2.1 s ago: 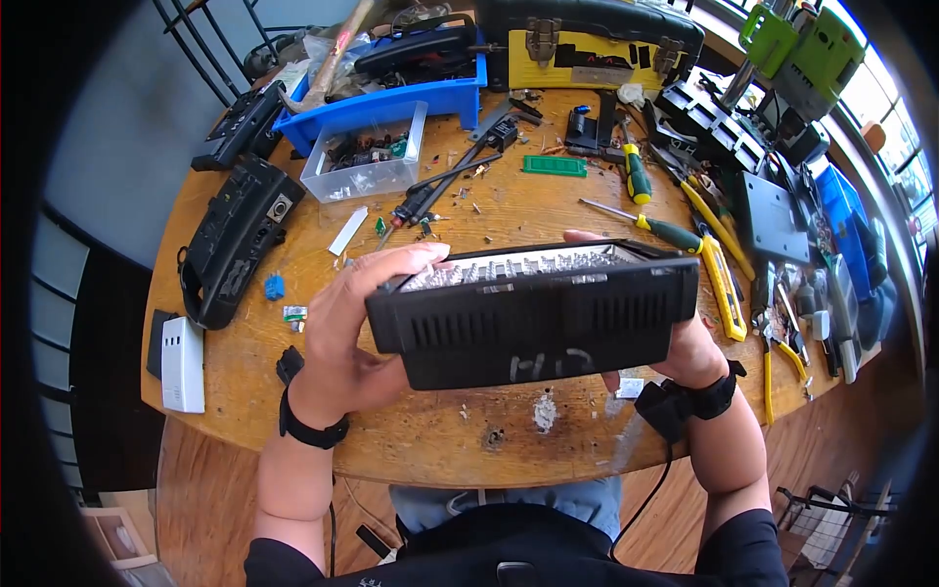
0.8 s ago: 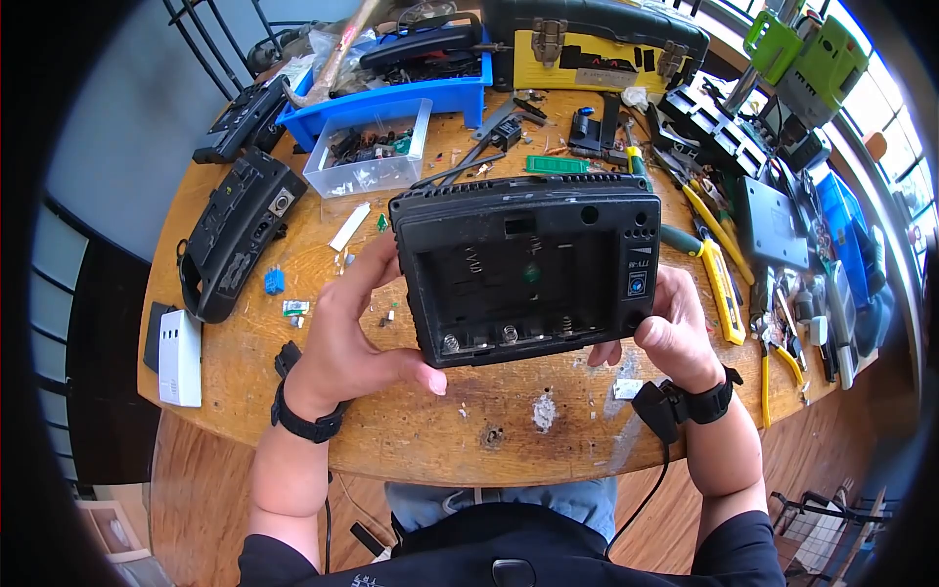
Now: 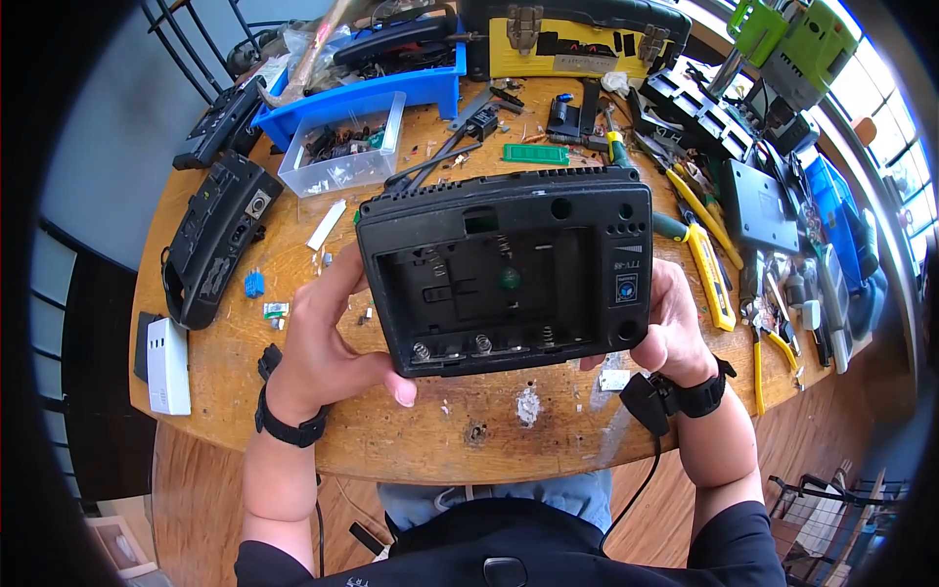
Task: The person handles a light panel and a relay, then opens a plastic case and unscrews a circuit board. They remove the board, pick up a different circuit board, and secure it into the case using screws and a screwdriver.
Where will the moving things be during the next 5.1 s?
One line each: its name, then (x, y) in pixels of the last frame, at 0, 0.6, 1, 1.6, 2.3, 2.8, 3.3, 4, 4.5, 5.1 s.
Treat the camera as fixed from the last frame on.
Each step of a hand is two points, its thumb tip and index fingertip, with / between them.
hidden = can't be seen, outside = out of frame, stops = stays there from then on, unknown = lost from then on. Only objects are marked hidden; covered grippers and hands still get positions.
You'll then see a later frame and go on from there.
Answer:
left hand: (425, 386)/(386, 240) (417, 413)/(375, 244) (417, 435)/(365, 236) (418, 436)/(357, 231) (416, 436)/(357, 230) (418, 428)/(363, 233) unknown
right hand: (634, 372)/(575, 283) (635, 383)/(574, 274) (626, 390)/(577, 263) (622, 385)/(574, 259) (623, 383)/(573, 259) (619, 377)/(572, 258) (618, 373)/(570, 260) (616, 372)/(569, 265) (618, 375)/(569, 269) (618, 372)/(565, 273)

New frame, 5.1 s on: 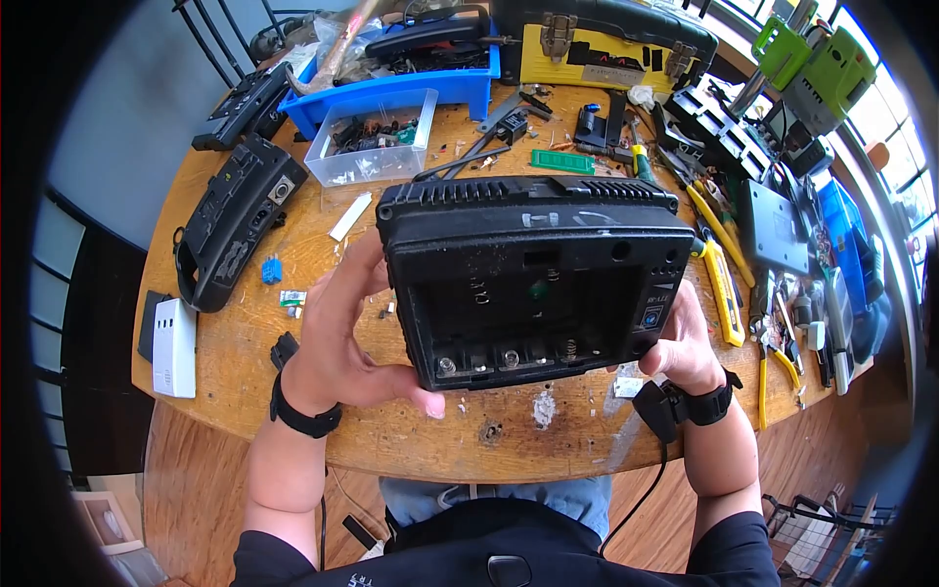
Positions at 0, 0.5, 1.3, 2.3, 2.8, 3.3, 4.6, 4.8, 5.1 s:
black LED light panel: (533, 282) (533, 281) (533, 281) (543, 253) (546, 287) (548, 299) (565, 292) (555, 308) (540, 308)
left hand: (444, 422)/(405, 227) (443, 417)/(401, 224) (443, 416)/(401, 224) (448, 353)/(418, 230) (431, 299)/(425, 204) (441, 291)/(448, 222) (461, 390)/(438, 204) (434, 426)/(439, 213) (442, 424)/(441, 218)
right hand: (644, 378)/(594, 280) (643, 375)/(594, 285) (644, 378)/(595, 279) (633, 343)/(615, 236) (652, 356)/(623, 215) (686, 362)/(619, 203) (698, 320)/(636, 209) (683, 345)/(627, 224) (659, 363)/(618, 231)

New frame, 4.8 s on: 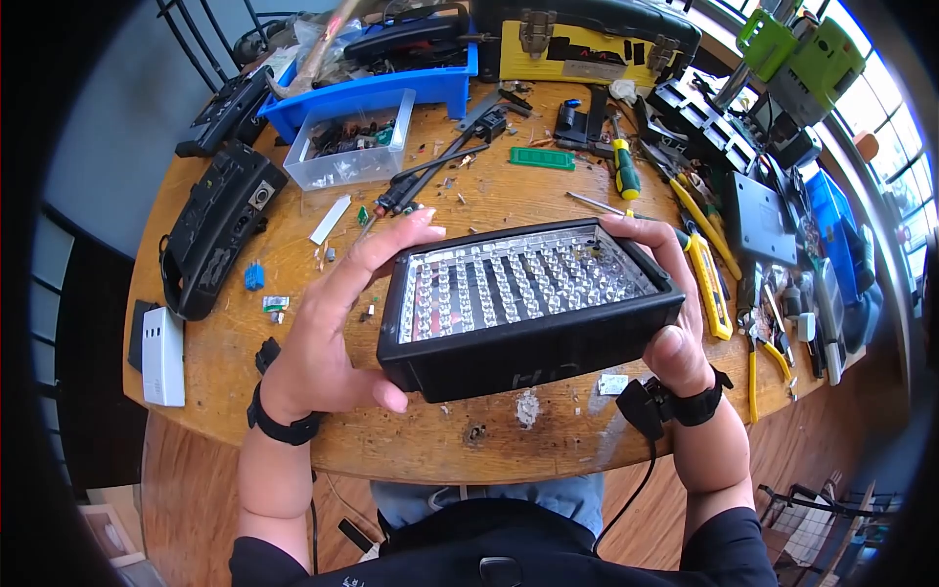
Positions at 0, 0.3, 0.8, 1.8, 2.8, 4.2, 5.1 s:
black LED light panel: (528, 308) (513, 309) (497, 307) (508, 302) (506, 303) (498, 280) (527, 275)
left hand: (408, 431)/(410, 215) (416, 428)/(412, 220) (385, 378)/(398, 201) (409, 396)/(417, 218) (409, 403)/(419, 220) (436, 376)/(404, 277) (428, 359)/(452, 363)
right hand: (662, 343)/(604, 220) (638, 363)/(596, 227) (616, 355)/(603, 211) (645, 353)/(644, 270) (653, 359)/(639, 278) (619, 354)/(642, 167) (652, 332)/(646, 243)

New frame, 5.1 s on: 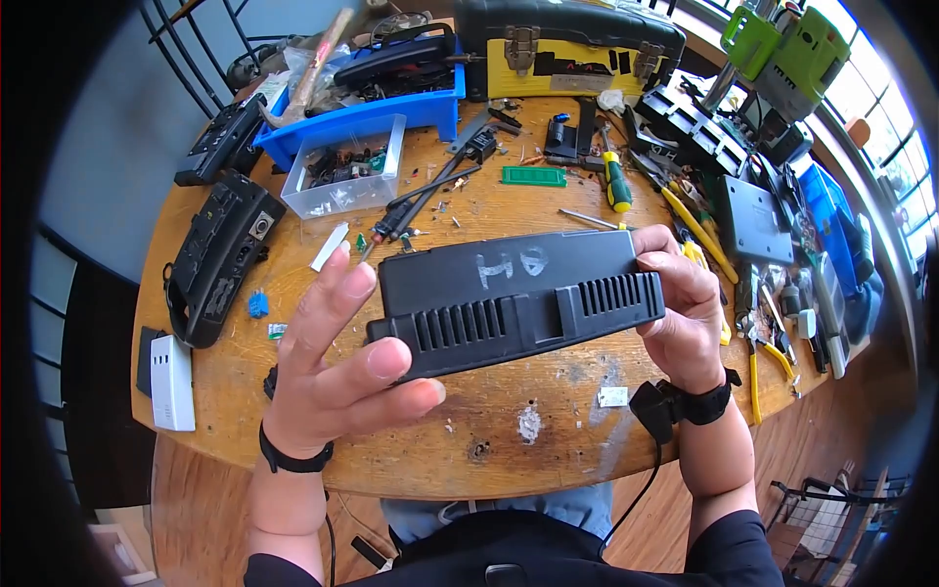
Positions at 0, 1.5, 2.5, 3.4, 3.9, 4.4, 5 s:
black LED light panel: (516, 302) (504, 319) (506, 326) (536, 251) (536, 254) (510, 277) (505, 277)
left hand: (427, 384)/(448, 390) (413, 381)/(449, 276) (409, 374)/(450, 275) (424, 339)/(425, 280) (420, 335)/(420, 318) (415, 326)/(412, 316) (430, 190)/(425, 173)
right hand: (642, 349)/(632, 263) (588, 275)/(575, 254) (583, 295)/(571, 284) (618, 243)/(610, 255) (618, 241)/(610, 252) (591, 260)/(584, 273) (640, 218)/(612, 240)

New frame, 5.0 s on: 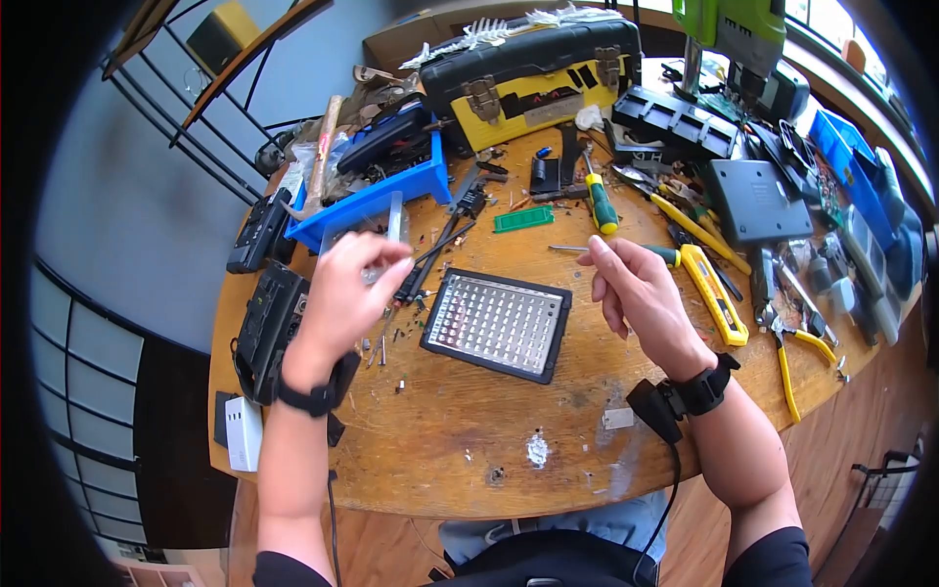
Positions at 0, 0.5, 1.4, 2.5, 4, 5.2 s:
black cube relay with metal prongs: (471, 203) (475, 194) (507, 410) (500, 405) (508, 402) (504, 395)
left hand: (405, 266)/(401, 252) (483, 208)/(467, 189) (492, 423)/(494, 407) (487, 411)/(498, 372) (511, 428)/(496, 387) (505, 429)/(476, 370)
right hand: (597, 243)/(583, 269) (610, 229)/(607, 262) (534, 436)/(494, 357) (524, 427)/(501, 385) (530, 416)/(516, 377) (535, 391)/(524, 382)

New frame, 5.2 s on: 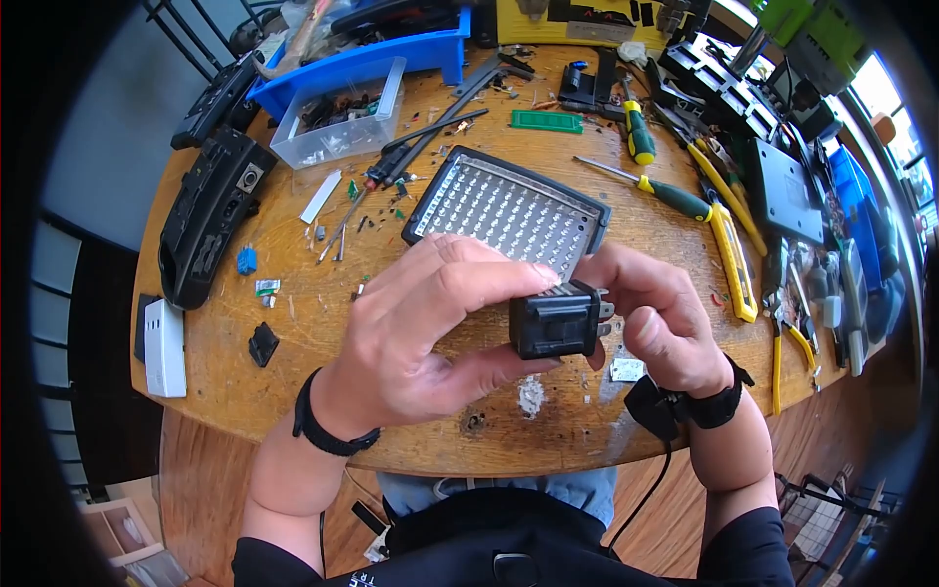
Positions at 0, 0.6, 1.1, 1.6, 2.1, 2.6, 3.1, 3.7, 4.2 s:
black cube relay with metal prongs: (558, 323) (558, 332) (553, 338) (551, 341) (560, 332) (533, 317) (536, 325) (535, 328) (553, 341)
left hand: (546, 372)/(534, 277) (557, 369)/(559, 283) (553, 375)/(553, 292) (556, 393)/(538, 299) (553, 381)/(564, 284) (542, 381)/(506, 271) (550, 406)/(523, 269) (555, 405)/(523, 282) (558, 409)/(546, 297)
right hand: (623, 323)/(579, 308) (601, 312)/(599, 354) (596, 317)/(599, 361) (599, 318)/(596, 369) (605, 278)/(579, 365) (570, 356)/(538, 291) (569, 365)/(565, 318) (562, 375)/(559, 322) (556, 404)/(559, 330)

